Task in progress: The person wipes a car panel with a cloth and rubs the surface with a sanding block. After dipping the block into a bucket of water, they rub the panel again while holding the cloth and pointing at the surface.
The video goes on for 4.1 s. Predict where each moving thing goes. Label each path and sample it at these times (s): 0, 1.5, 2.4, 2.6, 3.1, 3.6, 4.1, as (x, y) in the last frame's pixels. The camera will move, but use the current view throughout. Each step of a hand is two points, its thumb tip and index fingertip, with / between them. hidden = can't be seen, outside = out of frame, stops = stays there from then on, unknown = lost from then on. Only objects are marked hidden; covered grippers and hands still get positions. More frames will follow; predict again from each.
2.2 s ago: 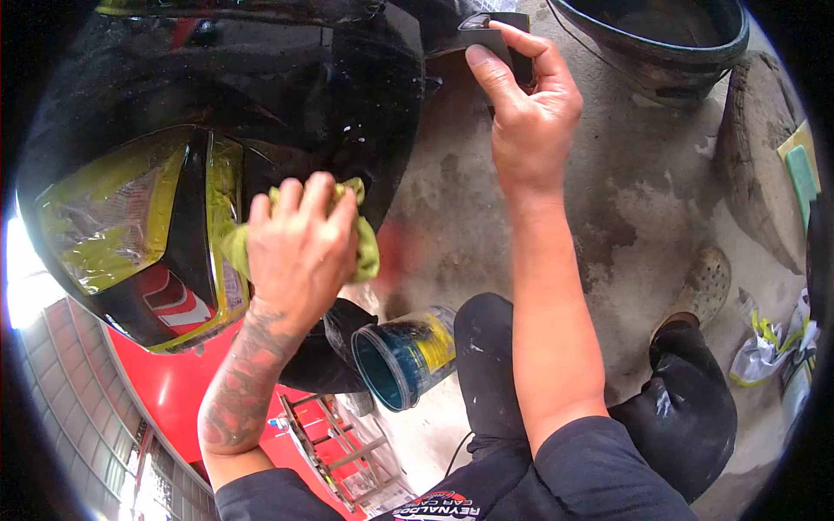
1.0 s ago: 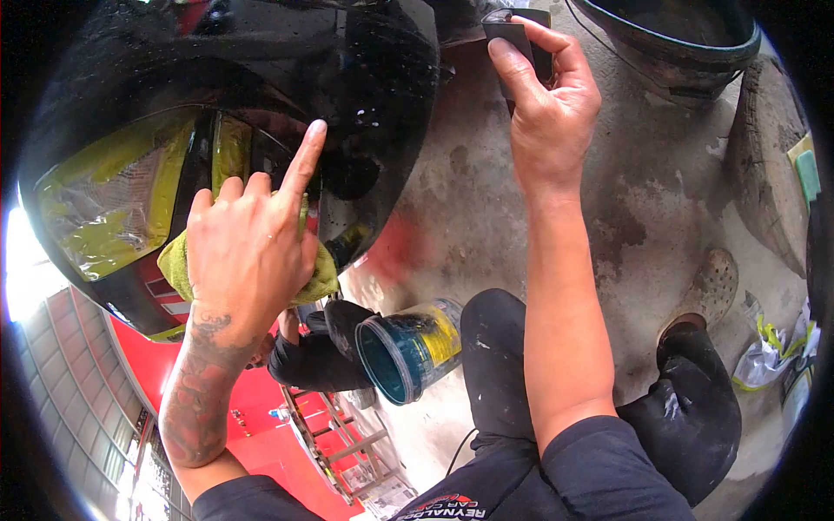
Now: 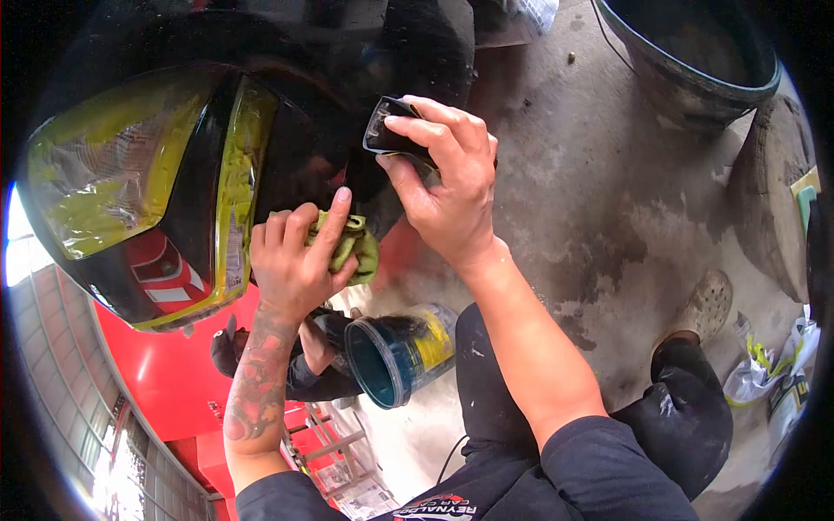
black sanding block with sandpaper: (407, 135) (383, 85) (364, 48) (399, 121) (393, 102) (382, 71) (369, 58)
left hand: (338, 249)/(347, 189) (342, 252)/(341, 217) stops
right hand: (388, 156)/(393, 121) (374, 112)/(365, 84) (347, 73)/(342, 41) (381, 145)/(378, 119) (376, 128)/(375, 102) (367, 99)/(365, 71) (356, 82)/(350, 57)

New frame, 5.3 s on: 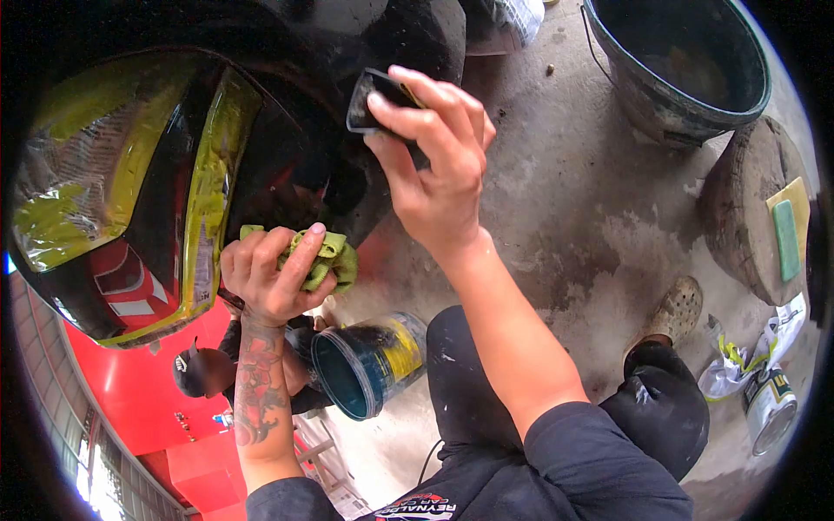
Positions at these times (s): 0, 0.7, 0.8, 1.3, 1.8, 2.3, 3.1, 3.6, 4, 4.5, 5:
green microfiber cloth: (319, 258) (319, 258) (319, 257) (320, 259) (319, 259) (320, 258) (330, 74) (325, 277) (275, 244) (253, 262) (248, 259)
black sanding block with sandpaper: (391, 111) (380, 69) (363, 35) (395, 149) (382, 102) (376, 38) (545, 102) (565, 104) (547, 110) stops
left hand: (324, 260)/(321, 226) (322, 262)/(318, 226) (322, 262)/(317, 227) (322, 261)/(318, 227) (321, 261)/(317, 227) (322, 260)/(317, 223) (341, 53)/(355, 10) (345, 256)/(384, 164) (312, 199)/(379, 70) (281, 221)/(359, 92) (282, 213)/(356, 79)
right hand: (371, 138)/(370, 111) (356, 96)/(363, 62) (340, 56)/(348, 18) (371, 173)/(379, 150) (362, 130)/(369, 101) (349, 69)/(355, 41) (552, 64)/(559, 53) (575, 65)/(586, 61) (555, 66)/(566, 63) stops

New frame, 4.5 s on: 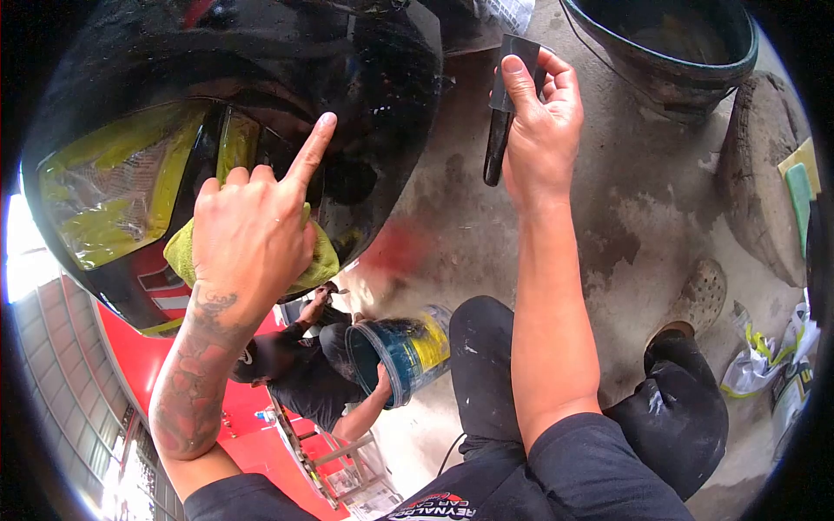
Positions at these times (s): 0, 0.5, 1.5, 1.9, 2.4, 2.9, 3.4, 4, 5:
green microfiber cloth: (261, 250) (257, 248) (266, 266) (265, 243) (275, 261) (330, 247) stops
black sanding block with sandpaper: (509, 99) (503, 101) (499, 97) (493, 104) (402, 125) (365, 121) (354, 123) (350, 126) (351, 103)
left hand: (285, 219)/(329, 111) (285, 212)/(325, 101) (295, 231)/(340, 134) (296, 205)/(345, 102) (297, 233)/(331, 137) (327, 251)/(319, 197) (335, 250)/(321, 207) (329, 250)/(318, 210) (329, 252)/(318, 214)
right hand: (504, 59)/(526, 49) (500, 57)/(516, 49) (493, 55)/(510, 47) (486, 66)/(501, 55) (387, 145)/(396, 109) (350, 146)/(347, 118) (348, 151)/(339, 126) (348, 147)/(335, 120) (346, 129)/(330, 113)

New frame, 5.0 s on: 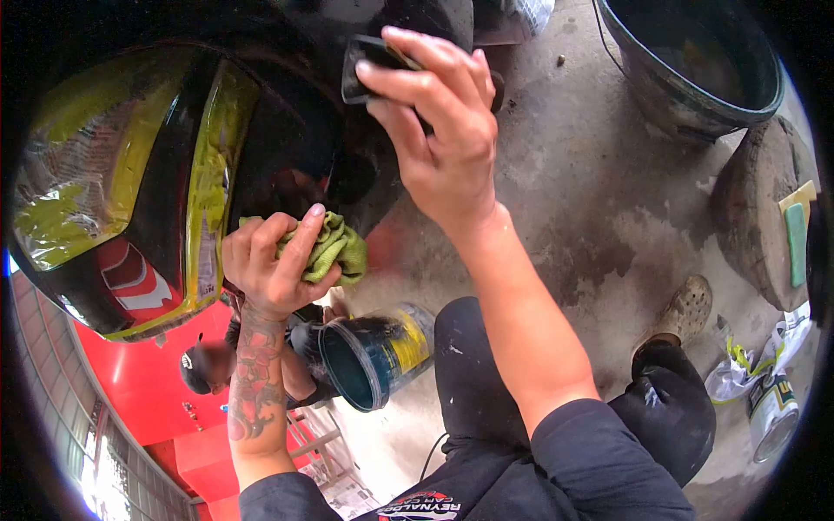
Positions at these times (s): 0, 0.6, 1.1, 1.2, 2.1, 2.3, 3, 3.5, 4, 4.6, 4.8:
black sanding block with sandpaper: (388, 76) (388, 86) (385, 92) (386, 85) (392, 116) (385, 69) (385, 88) (387, 65) (394, 99) (388, 72) (396, 105)
right hand: (373, 108)/(362, 84) (372, 118)/(364, 92) (371, 123)/(365, 98) (367, 112)/(364, 87) (378, 142)/(374, 116) (371, 107)/(369, 75) (369, 115)/(369, 77) (372, 96)/(373, 61) (383, 128)/(375, 105) (369, 104)/(367, 72) (381, 133)/(377, 105)

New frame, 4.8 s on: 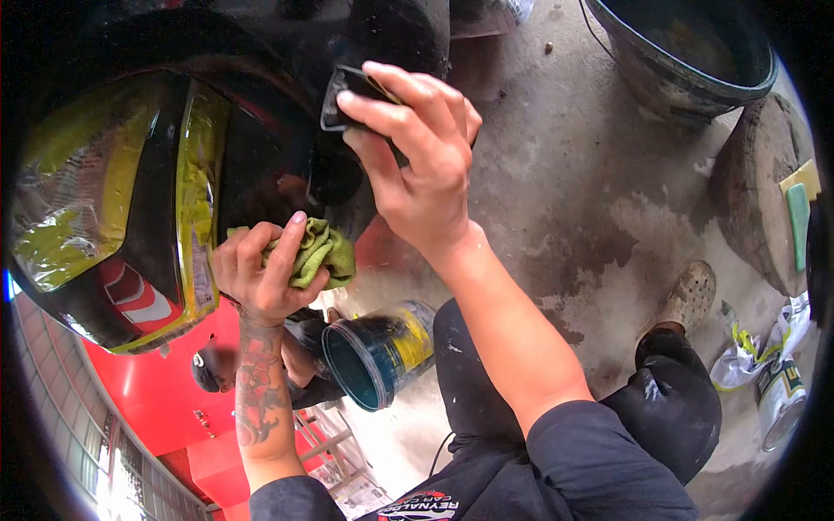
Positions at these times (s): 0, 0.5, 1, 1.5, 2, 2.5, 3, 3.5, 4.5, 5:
green microfiber cloth: (314, 254) (314, 254) (314, 253) (314, 253) (314, 252) (313, 252) (313, 252) (314, 253) (244, 31) (290, 221)
black sanding block with sandpaper: (365, 107) (364, 94) (336, 51) (357, 103) (310, 41) (357, 125) (354, 88) (360, 104) (552, 61) (582, 39)
left hand: (317, 256)/(298, 214) (315, 258)/(301, 217) (315, 256)/(297, 214) (311, 256)/(300, 215) (313, 255)/(301, 212) (315, 255)/(300, 213) (313, 255)/(296, 214) (314, 257)/(302, 216) (233, 4)/outside (346, 229)/(370, 192)
right hand: (353, 136)/(344, 109) (352, 123)/(343, 95) (323, 86)/(317, 56) (344, 134)/(338, 109) (300, 65)/(286, 33) (344, 152)/(338, 128) (341, 120)/(334, 93) (350, 134)/(341, 113) (512, 67)/(539, 39) (558, 32)/(577, 16)

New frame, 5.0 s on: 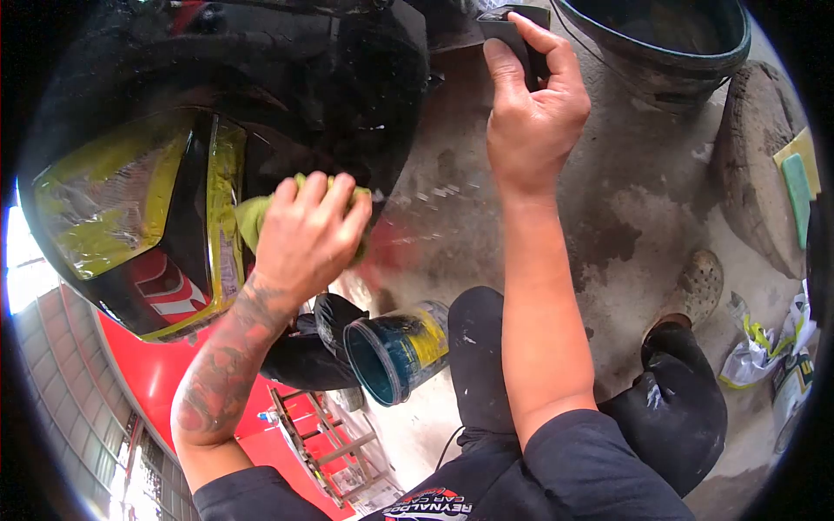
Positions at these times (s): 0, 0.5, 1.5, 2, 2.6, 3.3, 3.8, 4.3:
green microfiber cloth: (297, 219) (254, 220) (242, 241) (225, 235) (235, 264) (238, 271) (309, 260) (310, 259)
black sanding block with sandpaper: (516, 42) (503, 45) (507, 49) (509, 50) (501, 57) (405, 126) (334, 161) (324, 130)
left hand: (343, 225)/(360, 194) (297, 200)/(334, 87) (282, 214)/(329, 111) (254, 208)/(307, 98) (266, 234)/(321, 144) (267, 242)/(313, 151) (309, 260)/(299, 213) (311, 259)/(302, 226)
right hand: (492, 41)/(509, 22) (476, 45)/(493, 25) (484, 52)/(496, 30) (487, 49)/(498, 28) (482, 59)/(494, 39) (389, 144)/(400, 108) (332, 181)/(324, 157) (316, 155)/(312, 129)

